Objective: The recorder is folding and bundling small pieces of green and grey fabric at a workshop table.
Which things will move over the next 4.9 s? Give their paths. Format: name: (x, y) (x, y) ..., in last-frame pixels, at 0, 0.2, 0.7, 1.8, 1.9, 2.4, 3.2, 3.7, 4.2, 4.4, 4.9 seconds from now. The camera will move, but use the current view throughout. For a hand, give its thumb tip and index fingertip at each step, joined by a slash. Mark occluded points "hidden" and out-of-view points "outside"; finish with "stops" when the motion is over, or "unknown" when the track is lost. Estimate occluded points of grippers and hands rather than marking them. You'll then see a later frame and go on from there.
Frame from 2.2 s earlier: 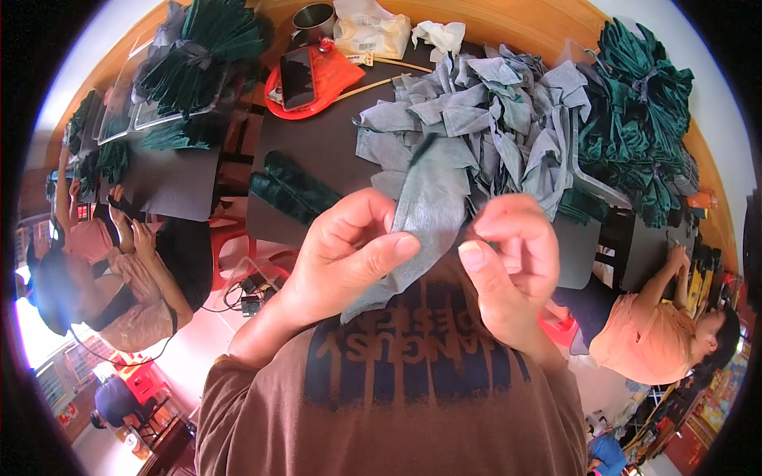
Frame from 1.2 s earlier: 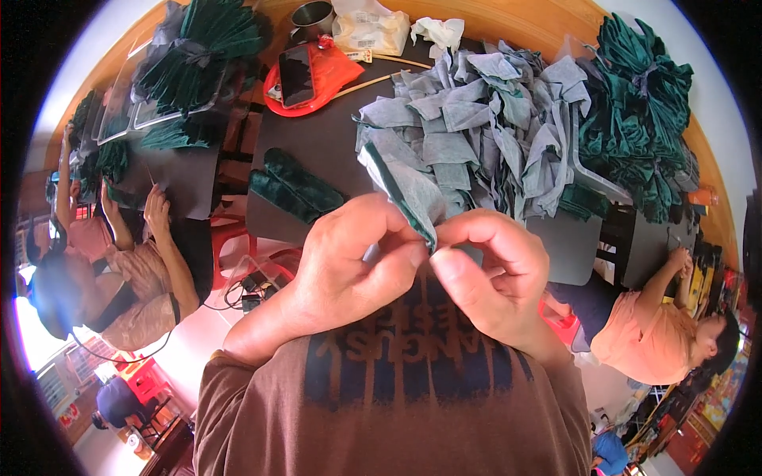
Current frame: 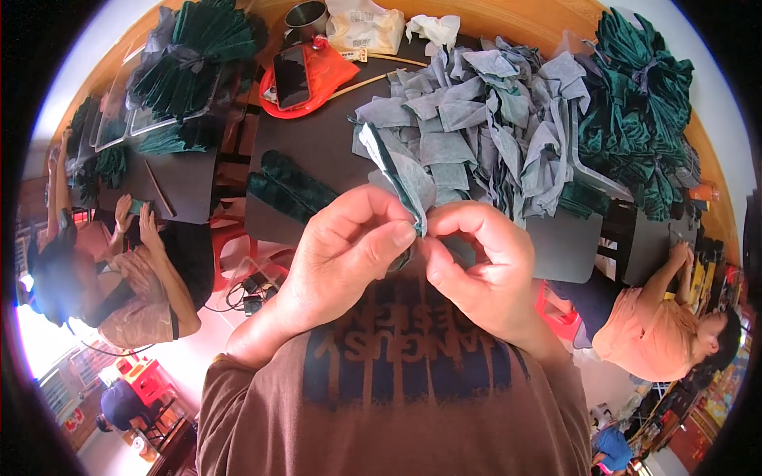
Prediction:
grey-backed green velvet fabric sleeve: (405, 190) (410, 199) (406, 195) (401, 206) (407, 212) (417, 225) (427, 235) (436, 223) (424, 263) (425, 246) (452, 204)
left hand: (404, 231)/(406, 229) (408, 231)/(408, 229) (404, 233)/(404, 230) (396, 228)/(386, 226) (402, 233)/(390, 229) (405, 246)/(402, 245) (399, 250)/(397, 250) (424, 259)/(408, 235) (405, 236)/(410, 244) (402, 228)/(406, 235) (423, 266)/(412, 249)
right hand: (423, 249)/(431, 230) (428, 250)/(440, 232) (416, 253)/(432, 232) (423, 258)/(425, 250) (424, 262)/(426, 254) (423, 255)/(432, 242) (440, 244)/(440, 246) (423, 268)/(436, 261) (439, 267)/(440, 266) (447, 249)/(444, 246) (482, 213)/(481, 201)

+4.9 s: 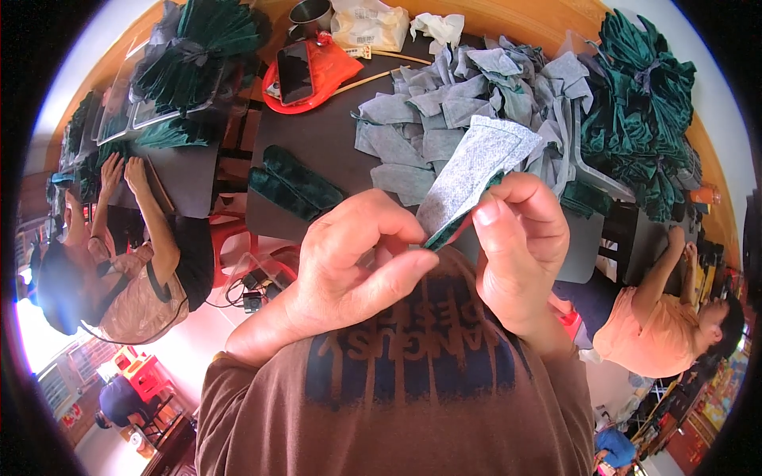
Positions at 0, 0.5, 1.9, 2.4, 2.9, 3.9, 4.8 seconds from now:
grey-backed green velvet fabric sleeve: (458, 196) (442, 206) (435, 210) (429, 217) (456, 186) (498, 195) (453, 229)
left hand: (427, 259)/(416, 242) (408, 246)/(405, 240) (403, 252)/(400, 247) (403, 259)/(402, 250) (397, 264)/(417, 240) (430, 274)/(462, 202) (406, 299)/(419, 235)
right hand: (488, 205)/(487, 194) (462, 215)/(463, 214) (426, 264)/(432, 255) (433, 268)/(433, 262) (436, 256)/(446, 251) (478, 229)/(483, 203) (414, 262)/(406, 254)

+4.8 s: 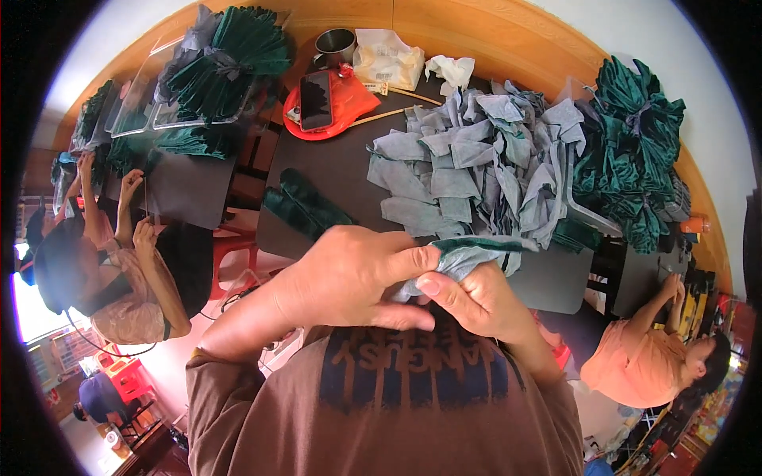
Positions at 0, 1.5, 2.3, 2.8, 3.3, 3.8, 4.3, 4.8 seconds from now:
grey-backed green velvet fabric sleeve: (458, 258) (468, 210) (469, 239) (474, 228) (436, 232) (453, 244) (436, 251) (445, 282)
left hand: (414, 318)/(428, 263) (438, 254)/(459, 239) (448, 278)/(462, 248) (446, 281)/(466, 253) (422, 227)/(444, 205) (429, 265)/(467, 259) (442, 283)/(453, 270) (449, 319)/(456, 307)
right hand: (425, 284)/(416, 278) (489, 232)/(439, 192) (444, 237)/(421, 205) (454, 251)/(446, 220) (433, 256)/(434, 202) (434, 260)/(420, 222) (414, 279)/(415, 218) (423, 303)/(415, 221)

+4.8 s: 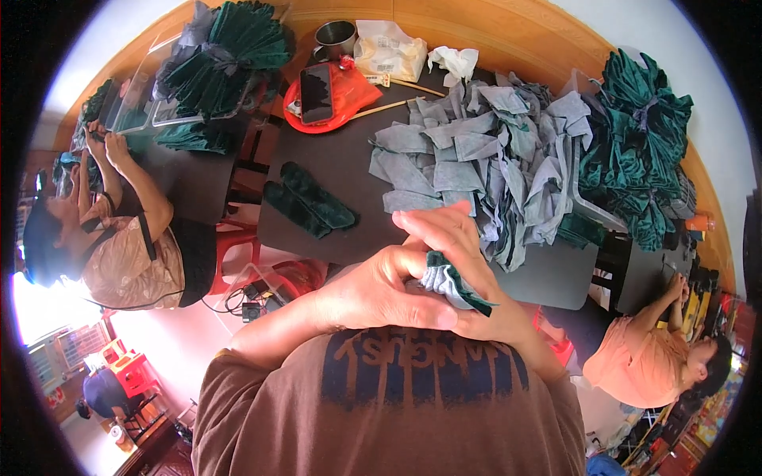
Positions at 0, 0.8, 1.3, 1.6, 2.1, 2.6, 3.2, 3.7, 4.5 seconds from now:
grey-backed green velvet fabric sleeve: (445, 280) (436, 287) (432, 283) (423, 270) (423, 247) (435, 254) (427, 288) (411, 263) (422, 244)
left hand: (450, 318)/(457, 305) (444, 320)/(450, 305) (435, 307)/(447, 284) (428, 288)/(436, 273) (410, 246)/(417, 228) (420, 264)/(427, 245) (425, 262)/(430, 243) (382, 223)/(388, 215) (375, 219)/(380, 199)
right hand: (423, 300)/(415, 216) (456, 282)/(451, 261) (451, 279)/(459, 258) (445, 277)/(453, 258) (433, 269)/(444, 244) (448, 256)/(458, 240) (441, 269)/(451, 251) (454, 291)/(466, 284) (466, 237)/(442, 244)

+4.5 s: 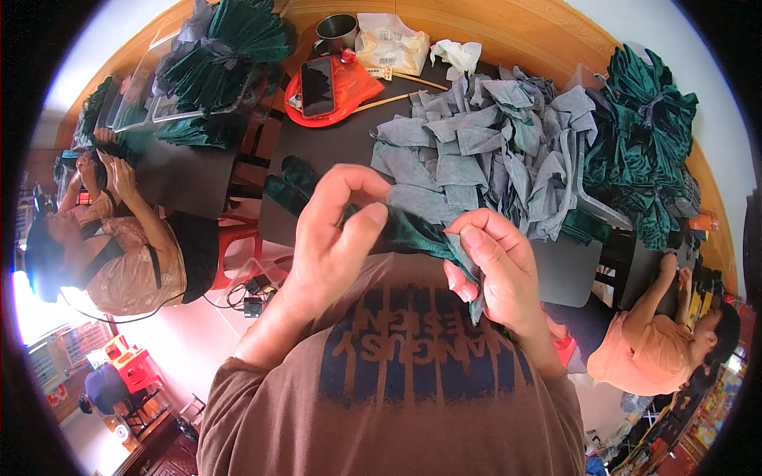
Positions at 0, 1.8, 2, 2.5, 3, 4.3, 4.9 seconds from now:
grey-backed green velvet fabric sleeve: (426, 239) (488, 241) (483, 233) (495, 211) (493, 223) (461, 251) (443, 274)
left hand: (379, 213)/(383, 192) (425, 271)/(457, 245) (427, 273)/(459, 236) (451, 313)/(483, 238) (450, 288)/(477, 245) (452, 282)/(486, 275) (450, 290)/(462, 278)
right hand: (471, 232)/(447, 239) (504, 222)/(475, 208) (497, 250)/(462, 210) (495, 224)/(434, 226) (507, 238)/(423, 199) (494, 245)/(429, 212) (469, 287)/(443, 243)

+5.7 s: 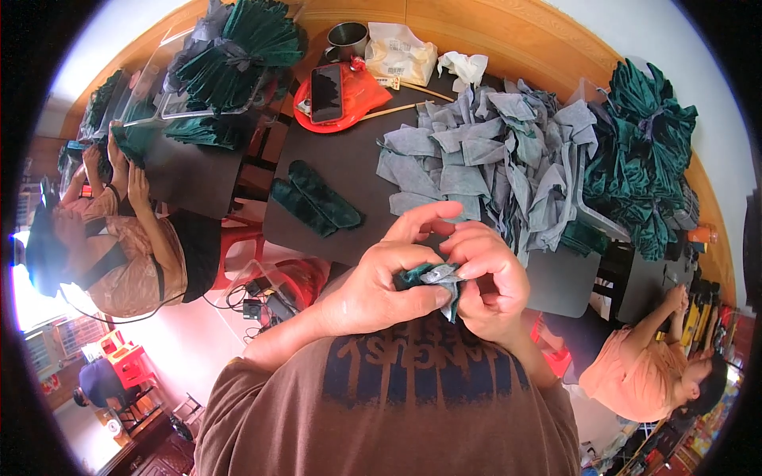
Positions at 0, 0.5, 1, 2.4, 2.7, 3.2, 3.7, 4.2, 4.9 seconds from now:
grey-backed green velvet fabric sleeve: (433, 278) (429, 268) (430, 260) (436, 263) (444, 261) (434, 272) (426, 249) (431, 248) (462, 262)
left hand: (441, 301)/(445, 286) (430, 284)/(438, 267) (425, 265)/(433, 244) (426, 276)/(441, 244) (430, 295)/(441, 262) (424, 261)/(430, 248) (411, 246)/(405, 237) (374, 229)/(380, 246) (413, 249)/(428, 229)
right hand: (455, 276)/(465, 271) (452, 274)/(464, 270) (450, 268)/(459, 269) (448, 272)/(459, 252) (440, 260)/(460, 246) (433, 266)/(454, 255) (426, 277)/(432, 225) (476, 245)/(476, 226) (508, 279)/(508, 245)

